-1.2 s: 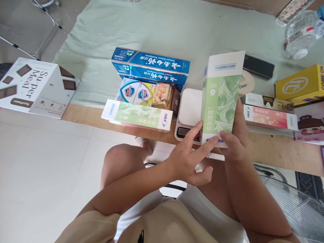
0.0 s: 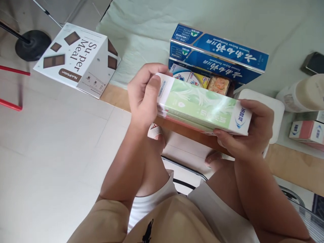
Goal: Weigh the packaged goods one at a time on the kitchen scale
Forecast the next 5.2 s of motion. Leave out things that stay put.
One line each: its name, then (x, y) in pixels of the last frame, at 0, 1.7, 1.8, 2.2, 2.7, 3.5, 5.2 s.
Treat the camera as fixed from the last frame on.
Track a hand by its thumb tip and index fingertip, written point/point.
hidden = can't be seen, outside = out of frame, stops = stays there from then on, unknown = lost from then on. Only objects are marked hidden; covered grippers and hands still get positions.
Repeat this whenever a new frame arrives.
pink and white toothpaste box: (310, 132) (310, 132) (310, 132) (318, 130) outside (264, 109) (299, 101)
left hand: (158, 83)/(168, 73) outside outside outside outside/(309, 160) (281, 137)/(259, 120) outside/(316, 119)
right hand: (210, 132)/(238, 102) outside outside outside unknown

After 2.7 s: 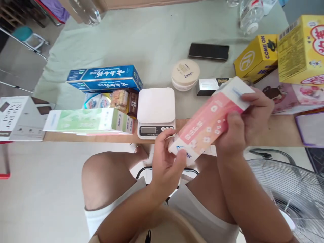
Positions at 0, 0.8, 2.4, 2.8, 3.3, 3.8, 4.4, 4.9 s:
pink and white toothpaste box: (213, 120) (163, 101) (157, 92) (158, 76) (121, 62) (115, 64) (92, 71) (88, 67)
left hand: (185, 148)/(173, 131) (156, 121)/(152, 113) (150, 141)/(151, 104) (154, 164)/(154, 101) unknown

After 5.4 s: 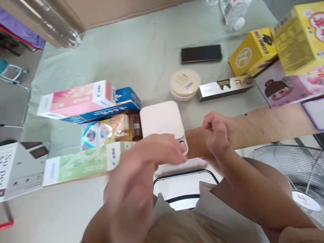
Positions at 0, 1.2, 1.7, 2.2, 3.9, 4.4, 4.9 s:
R&O charcoal toothpaste box: (226, 88) (225, 87) (225, 90) (239, 88) (159, 125) (164, 124) (121, 119)
left hand: (184, 169)/(204, 154) (220, 100)/(204, 94) (218, 99)/(200, 94) (241, 109)/(214, 88) (177, 181)/(168, 154) (180, 180)/(172, 157) unknown
right hand: (214, 120)/(207, 135) (227, 104)/(236, 80) (233, 92)/(242, 85) (248, 90)/(251, 76) (168, 110)/(163, 107) (171, 111)/(168, 107) (166, 132)/(181, 82)

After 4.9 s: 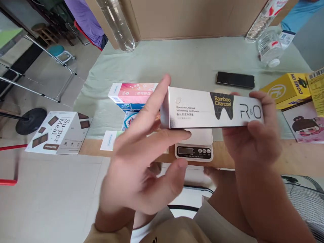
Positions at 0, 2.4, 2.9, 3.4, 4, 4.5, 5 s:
R&O charcoal toothpaste box: (215, 110) (133, 83) stops
round cream Dove jar: (223, 99) (223, 99) (222, 100) (232, 105) (226, 124) (209, 128) (208, 126)
right hand: (242, 125)/(248, 97) (236, 111)/(241, 109) (214, 111)/(234, 90) (217, 117)/(240, 95) (207, 143)/(231, 114) (213, 152)/(227, 110) (226, 136)/(226, 115)

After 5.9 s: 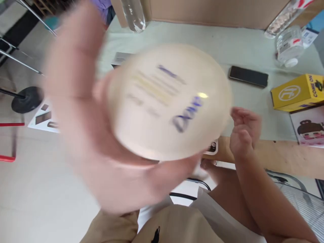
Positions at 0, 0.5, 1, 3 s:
round cream Dove jar: (130, 97) (84, 86) (113, 92) (116, 91)

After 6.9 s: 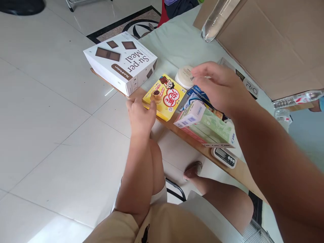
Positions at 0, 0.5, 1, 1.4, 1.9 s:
yellow cream puff snack box: (165, 97) (170, 98) (172, 89) stops
left hand: (154, 102)/(149, 99) (162, 103)/(155, 101) (229, 148)/(219, 151) (258, 185)/(263, 180) (310, 175)/(312, 173)

